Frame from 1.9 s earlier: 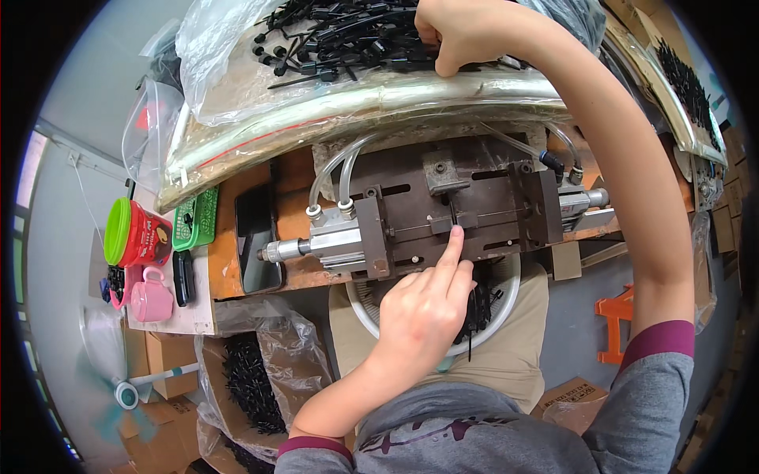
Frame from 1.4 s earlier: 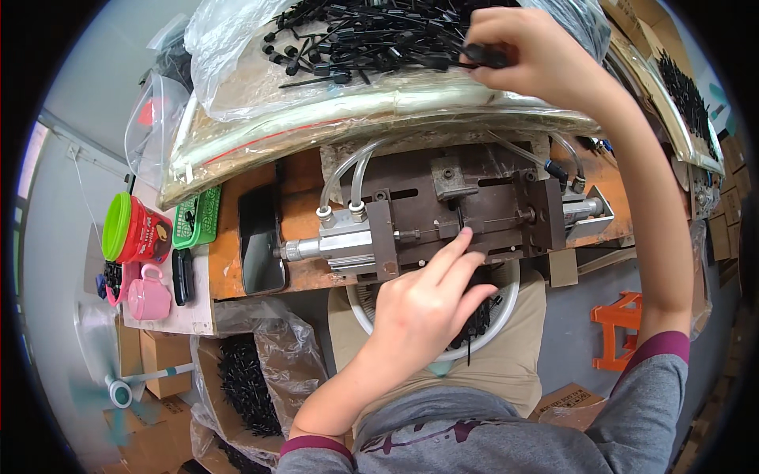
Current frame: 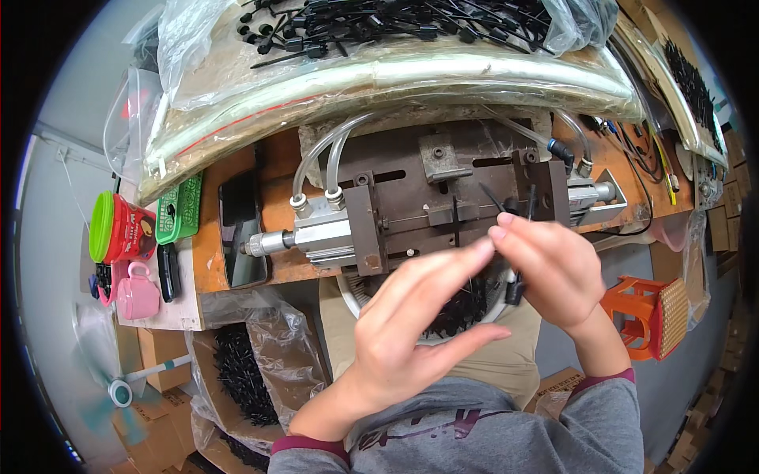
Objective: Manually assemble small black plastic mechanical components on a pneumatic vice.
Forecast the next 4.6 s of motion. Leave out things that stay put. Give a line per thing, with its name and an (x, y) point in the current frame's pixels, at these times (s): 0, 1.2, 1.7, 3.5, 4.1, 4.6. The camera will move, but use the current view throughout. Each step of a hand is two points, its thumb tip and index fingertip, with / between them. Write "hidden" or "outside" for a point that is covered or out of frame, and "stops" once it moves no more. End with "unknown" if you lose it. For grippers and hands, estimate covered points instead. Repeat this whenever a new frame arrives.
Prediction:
bunch of black plastic pins: (515, 249) (499, 235) (560, 229) hidden hidden hidden
bunch of black plastic pins: hidden hidden hidden outside outside (502, 138)
left hand: (493, 321)/(477, 246) (499, 319)/(499, 281) (460, 279)/(461, 253) (456, 294)/(460, 271) (456, 273)/(457, 256) (451, 239)/(470, 199)
right hand: (505, 261)/(504, 226) (488, 272)/(487, 236) (541, 251)/(550, 183) (382, 23)/outside outside (496, 128)/(481, 134)

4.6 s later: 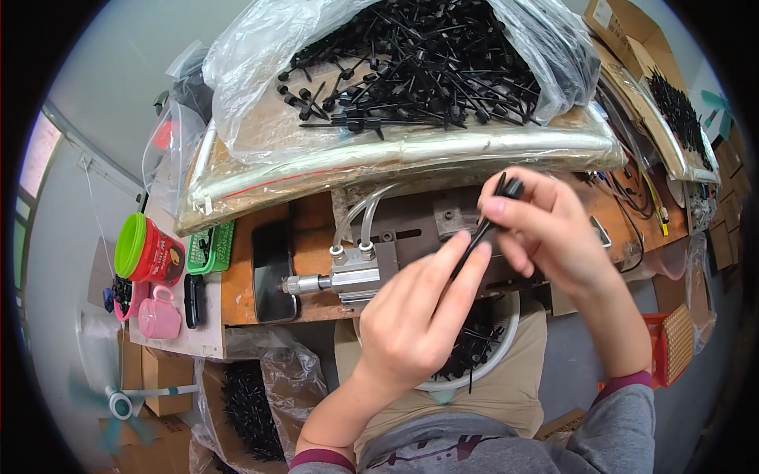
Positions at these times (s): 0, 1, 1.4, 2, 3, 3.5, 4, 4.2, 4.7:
bunch of black plastic pins: (498, 204) (518, 287) (532, 249) (474, 267) hidden hidden hidden hidden hidden
black plastic pin: hidden hidden hidden hidden (462, 253) (464, 273) hidden hidden hidden
black plastic pin: hidden hidden hidden hidden (476, 114) (492, 257) (457, 258) hidden hidden
black plastic pin: hidden hidden hidden hidden hidden hidden (451, 130) (459, 203) (460, 253)
left hand: (460, 283)/(474, 251) (488, 329)/(483, 304) (470, 328)/(471, 309) (398, 166)/(398, 142) (465, 321)/(466, 303) (442, 200)/(445, 175) (447, 143)/(450, 121) (453, 245)/(459, 212) (460, 321)/(462, 304)
right hand: (493, 197)/(483, 201) (515, 319)/(511, 284) (520, 281)/(519, 248) (490, 323)/(491, 306) (471, 118)/(472, 101) (495, 300)/(498, 281) (469, 320)/(470, 306) (476, 311)/(479, 290) (461, 138)/(463, 115)

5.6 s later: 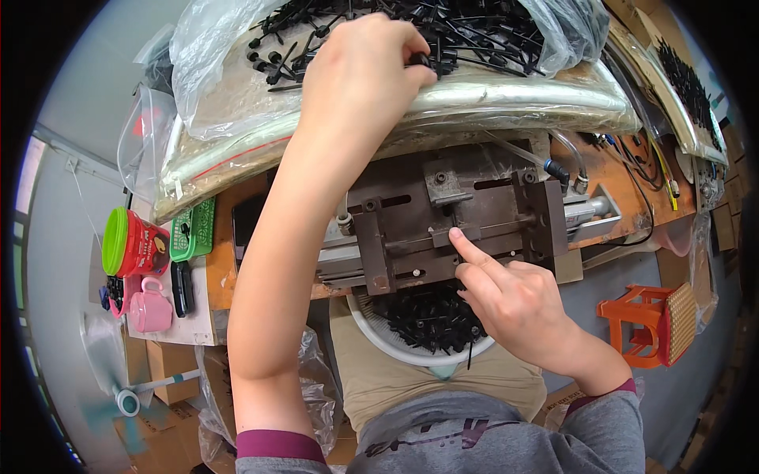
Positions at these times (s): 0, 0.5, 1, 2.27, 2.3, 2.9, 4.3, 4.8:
black plastic pin: (417, 59) (445, 217) (454, 219) hidden hidden hidden hidden hidden
black plastic pin: hidden hidden hidden hidden hidden hidden (506, 210) (501, 273)
left hand: (422, 73)/(415, 48) (451, 302)/(458, 276) (459, 298)/(459, 276) (455, 300)/(454, 275) (458, 301)/(458, 277) (466, 250)/(454, 213) (455, 301)/(460, 281) (483, 322)/(494, 275)
right hand: (473, 297)/(473, 281) (450, 30)/(442, 20) (516, 84)/(515, 69) (389, 51)/(372, 35) (383, 53)/(366, 41) (532, 52)/(516, 38) (557, 232)/(556, 221) (532, 197)/(520, 201)

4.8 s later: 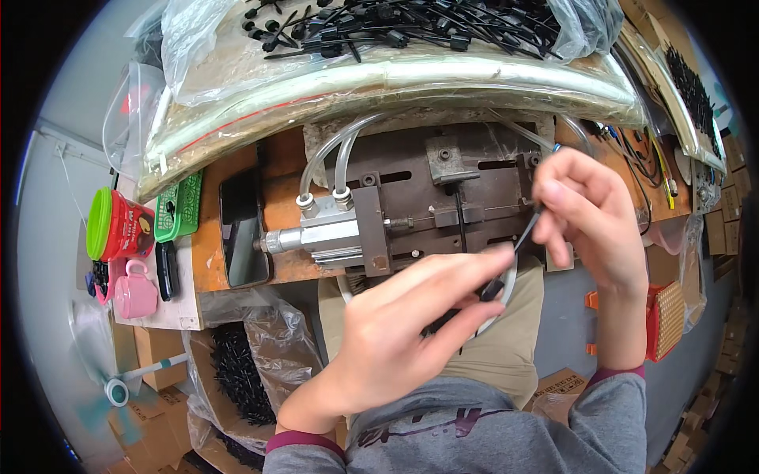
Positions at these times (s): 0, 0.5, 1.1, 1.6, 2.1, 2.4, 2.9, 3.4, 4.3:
black plastic pin: (512, 258) (461, 203) hidden hidden hidden hidden hidden hidden hidden
black plastic pin: hidden hidden hidden (465, 40) (500, 139) (465, 235) hidden hidden hidden
black plastic pin: hidden hidden hidden hidden hidden hidden (341, 114) (459, 206) hidden
bunch of black plastic pins: hidden hidden hidden hidden hidden hidden hidden (384, 15) outside
left hand: (489, 309)/(505, 259) (468, 280)/(467, 260) (454, 186)/(438, 100) (468, 286)/(468, 263) (473, 282)/(468, 255) (320, 52)/(322, 19) (350, 157)/(339, 100) (460, 289)/(464, 267) (486, 273)/(483, 223)
right hand: (549, 181)/(534, 184) (380, 24)/(380, 13) (512, 4)/(506, 15) (459, 48)/(463, 31) (507, 195)/(520, 159) (481, 283)/(487, 270) (456, 225)/(467, 188) (406, 23)/(402, 1) outside

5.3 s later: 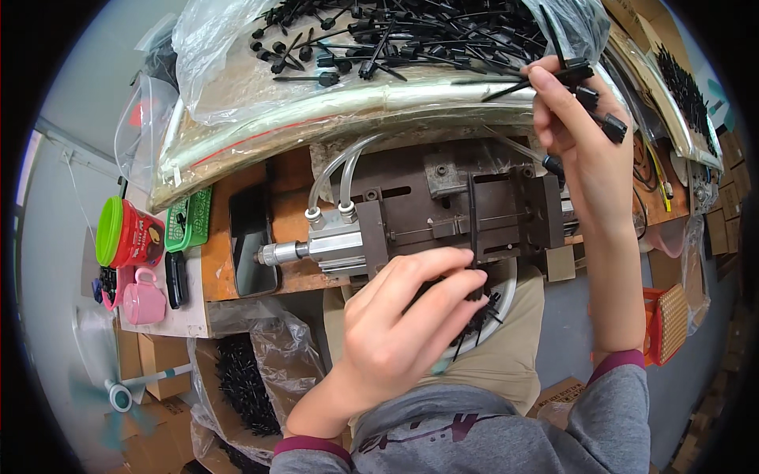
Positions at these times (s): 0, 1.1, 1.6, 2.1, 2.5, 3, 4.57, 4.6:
bunch of black plastic pins: (574, 89) (543, 105) (510, 209) (524, 238) (454, 223) hidden hidden hidden
left hand: (468, 301)/(473, 275) (474, 274)/(470, 253) (459, 304)/(468, 274) (461, 289)/(459, 266) (446, 70)/(438, 51) (425, 165)/(441, 144) (376, 65)/(365, 45) (380, 64)/(367, 43)
right hand: (536, 81)/(525, 73) (531, 135)/(516, 103) (524, 244)/(516, 207) (510, 286)/(527, 255) (476, 291)/(477, 280) (471, 232)/(482, 201) (466, 291)/(470, 276) (466, 289)/(469, 274)

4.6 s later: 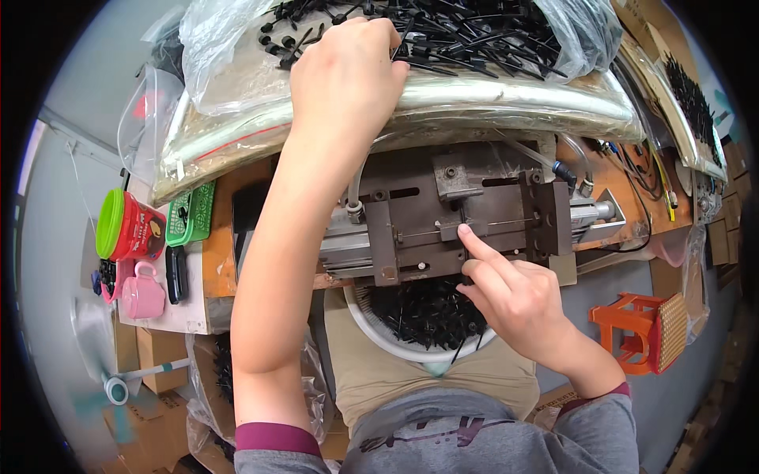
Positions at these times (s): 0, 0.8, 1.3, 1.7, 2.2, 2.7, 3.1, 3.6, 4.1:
bunch of black plastic pins: hidden hidden (497, 54) (539, 70) (502, 282) (545, 291) (521, 296) (564, 306) (613, 299)
left hand: (399, 63)/(388, 41) (465, 294)/(466, 273) (476, 303)/(470, 280) (472, 288)/(470, 270) (478, 294)/(477, 256) (469, 290)/(471, 268) (500, 328)/(508, 287) (466, 294)/(470, 269) (476, 325)/(481, 295)
right hand: (474, 293)/(478, 279) (457, 63)/(459, 35) (508, 58)/(496, 36) (526, 69)/(508, 38) (493, 283)/(485, 243) (527, 269)/(533, 243) (513, 304)/(510, 265) (531, 270)/(534, 250) (561, 292)/(543, 269)

